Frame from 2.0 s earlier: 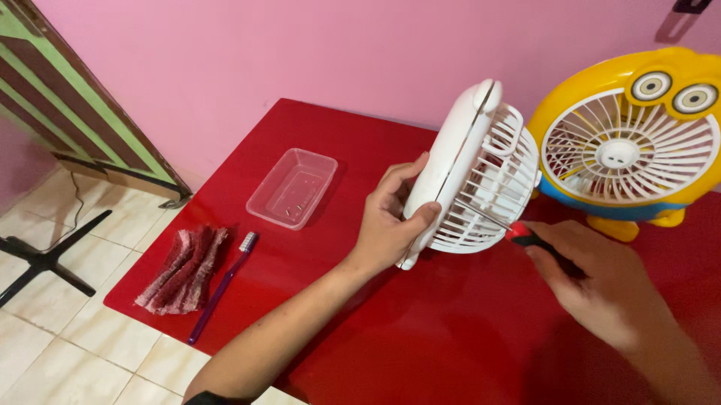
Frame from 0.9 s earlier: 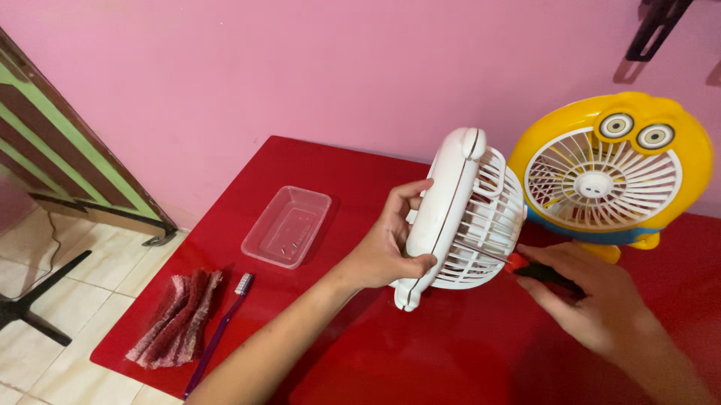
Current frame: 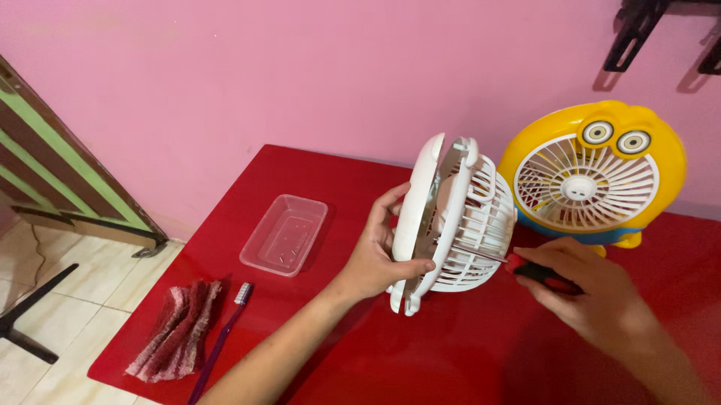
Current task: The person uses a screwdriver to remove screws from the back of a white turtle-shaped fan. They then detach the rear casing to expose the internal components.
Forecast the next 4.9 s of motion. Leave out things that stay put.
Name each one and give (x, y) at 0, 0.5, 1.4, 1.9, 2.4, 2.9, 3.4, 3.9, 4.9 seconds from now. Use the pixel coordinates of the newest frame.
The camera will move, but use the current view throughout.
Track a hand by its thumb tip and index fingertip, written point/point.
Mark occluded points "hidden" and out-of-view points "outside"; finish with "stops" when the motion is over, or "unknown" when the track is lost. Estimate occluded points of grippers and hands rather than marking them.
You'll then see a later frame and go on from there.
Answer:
red and black screwdriver: (518, 266) (527, 272) (480, 326) (472, 311) (452, 310) (451, 311) (449, 313) (451, 319) (467, 315)
left hand: (433, 267)/(409, 185) (432, 267)/(407, 186) (405, 318)/(408, 268) (391, 308)/(397, 261) (388, 303)/(395, 262) (392, 293)/(395, 255) (403, 283)/(395, 255) (428, 274)/(401, 250) (433, 283)/(423, 230)
right hand: (526, 288)/(524, 256) (531, 294)/(531, 262) (490, 337)/(479, 315) (479, 325)/(469, 298) (461, 323)/(453, 299) (455, 323)/(449, 296) (455, 327)/(448, 298) (462, 335)/(443, 300) (471, 323)/(459, 300)

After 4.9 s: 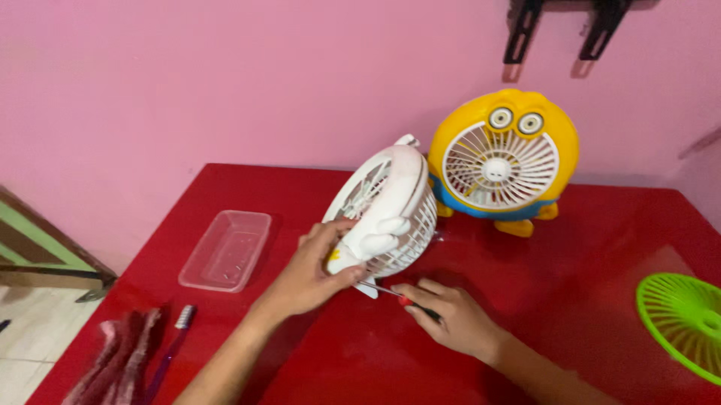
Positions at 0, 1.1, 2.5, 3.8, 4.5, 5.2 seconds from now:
white plastic fan: (385, 214) (358, 209) (359, 216) (357, 214) (361, 213) (366, 215)
red and black screwdriver: (404, 300) (423, 267) (430, 272) (409, 283) (405, 281) (398, 287)
left hand: (366, 274)/(355, 226) (369, 245)/(351, 202) (379, 267)/(361, 218) (353, 285)/(353, 228) (352, 282)/(351, 226) (350, 268)/(350, 219)
right hand: (409, 308)/(395, 288) (429, 283)/(419, 254) (432, 285)/(426, 266) (414, 301)/(403, 278) (413, 291)/(403, 276) (399, 304)/(393, 284)

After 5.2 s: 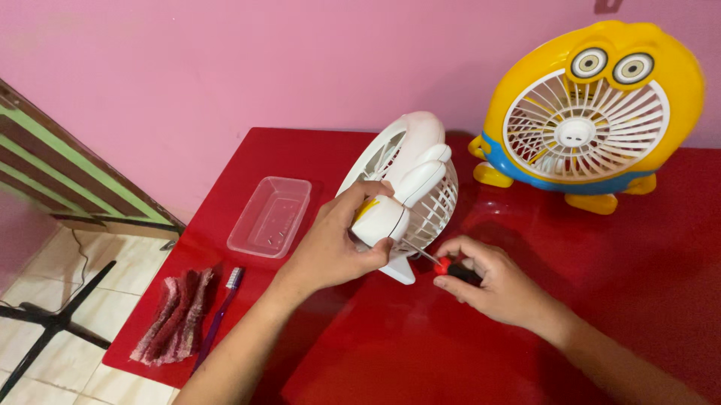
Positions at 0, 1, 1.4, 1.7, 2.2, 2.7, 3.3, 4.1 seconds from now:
white plastic fan: (406, 189) (399, 190) (400, 188) (397, 186) (410, 192) (414, 196) (425, 202) (421, 203)
red and black screwdriver: (443, 266) (441, 266) (442, 270) (452, 275) (467, 287) (601, 262) (557, 245) (554, 247)
left hand: (387, 246)/(388, 194) (392, 262)/(379, 203) (392, 268)/(372, 203) (402, 272)/(379, 208) (426, 278)/(413, 211) (440, 301)/(454, 238) (407, 293)/(375, 222) (361, 261)/(354, 228)
right hand: (443, 284)/(438, 262) (450, 280)/(436, 266) (450, 291)/(436, 269) (460, 294)/(446, 272) (469, 303)/(465, 291) (563, 263)/(571, 261) (517, 253)/(512, 216) (518, 241)/(522, 211)

